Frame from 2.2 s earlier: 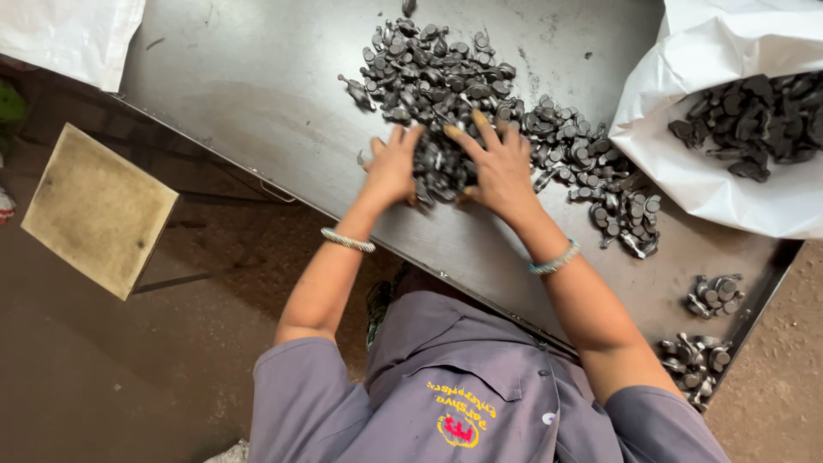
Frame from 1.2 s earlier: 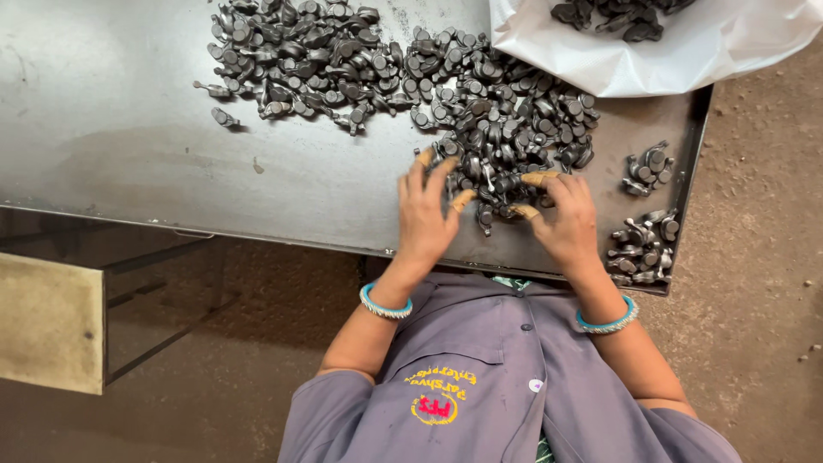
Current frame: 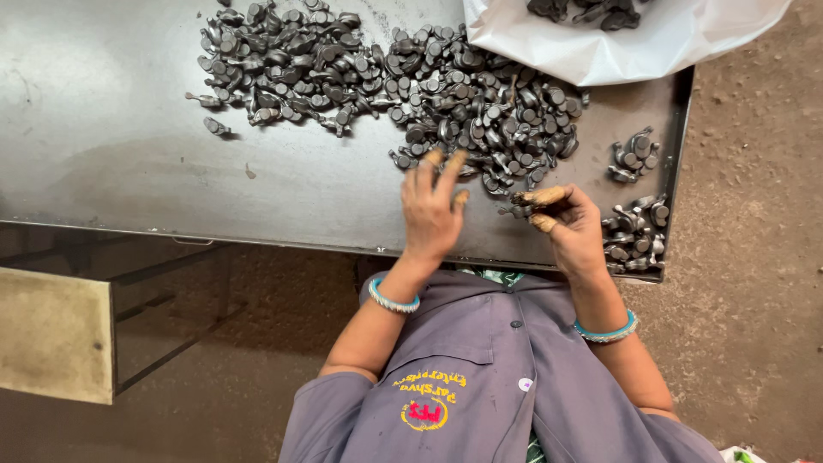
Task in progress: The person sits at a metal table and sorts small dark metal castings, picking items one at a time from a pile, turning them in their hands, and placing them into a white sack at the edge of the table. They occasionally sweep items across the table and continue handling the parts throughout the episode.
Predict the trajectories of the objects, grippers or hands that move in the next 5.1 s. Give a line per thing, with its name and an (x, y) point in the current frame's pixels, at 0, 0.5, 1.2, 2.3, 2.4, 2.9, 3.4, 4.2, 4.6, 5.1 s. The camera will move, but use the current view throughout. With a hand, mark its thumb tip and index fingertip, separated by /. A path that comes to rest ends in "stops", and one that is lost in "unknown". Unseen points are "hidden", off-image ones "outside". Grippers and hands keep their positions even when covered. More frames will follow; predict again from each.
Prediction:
small dark metal casting: hidden hidden (479, 223) (508, 200) (508, 203) (530, 211) hidden hidden hidden hidden
small dark metal casting: hidden hidden hidden hidden hidden (495, 190) (501, 198) (510, 209) stops
left hand: (467, 197)/(464, 155) (487, 220)/(488, 207) (489, 211)/(488, 207) (496, 212)/(500, 189) (495, 211)/(498, 195) (491, 212)/(488, 210) (475, 202)/(476, 197) (488, 207)/(493, 197) (486, 205)/(490, 197) (500, 231)/(491, 216)
right hand: (533, 217)/(541, 200) (526, 217)/(529, 196) (519, 210)/(523, 198) (537, 198)/(534, 192) (536, 195)/(531, 193) (530, 194)/(539, 188) (509, 210)/(510, 186) (514, 219)/(538, 185) (519, 215)/(536, 186) (523, 210)/(530, 183)

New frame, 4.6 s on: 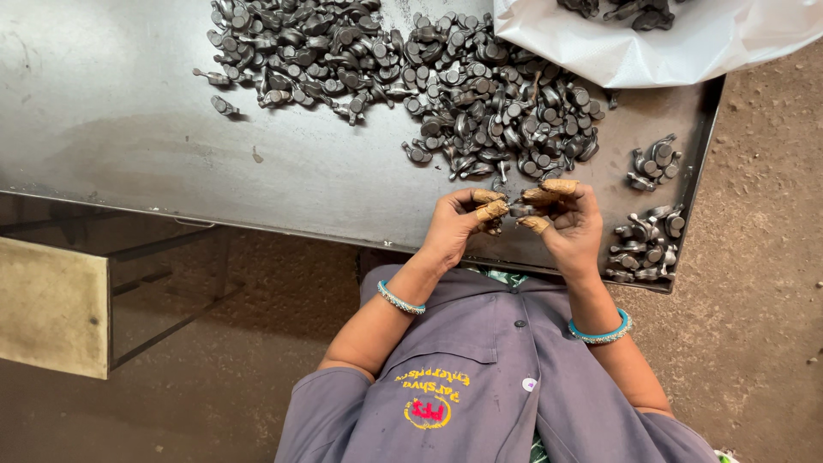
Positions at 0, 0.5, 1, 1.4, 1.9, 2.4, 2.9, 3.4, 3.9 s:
small dark metal casting: hidden (497, 190) (497, 190) (497, 190) (497, 190) (500, 192) (532, 199) (556, 184) hidden
left hand: (496, 203)/(501, 195) (509, 231)/(501, 215) (504, 228)/(497, 213) (495, 215)/(490, 209) (483, 207)/(487, 201) (459, 188)/(464, 190) (478, 204)/(477, 166) (477, 205)/(481, 168) (491, 223)/(494, 202)
right hand: (528, 216)/(549, 187) (534, 211)/(542, 183) (533, 209)/(532, 184) (536, 211)/(528, 192) (523, 216)/(530, 212) (487, 204)/(509, 179) (544, 186)/(534, 178) (571, 193)/(572, 175) (534, 185)/(558, 170)

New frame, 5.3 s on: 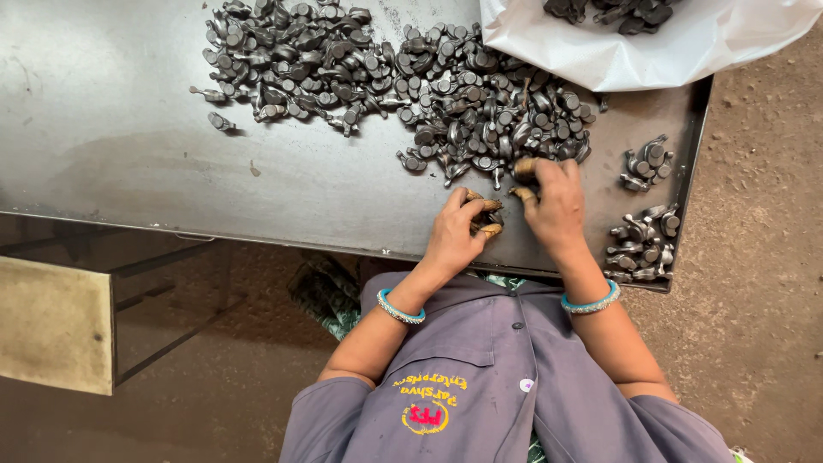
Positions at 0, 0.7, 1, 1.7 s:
small dark metal casting: (526, 179) (536, 200) (546, 198) hidden
left hand: (488, 229)/(489, 204) (490, 206)/(488, 190) (492, 201)/(501, 179) (480, 191)/(482, 179)
right hand: (518, 192)/(522, 171) (545, 198)/(548, 185) (553, 194)/(541, 181) (535, 179)/(543, 155)

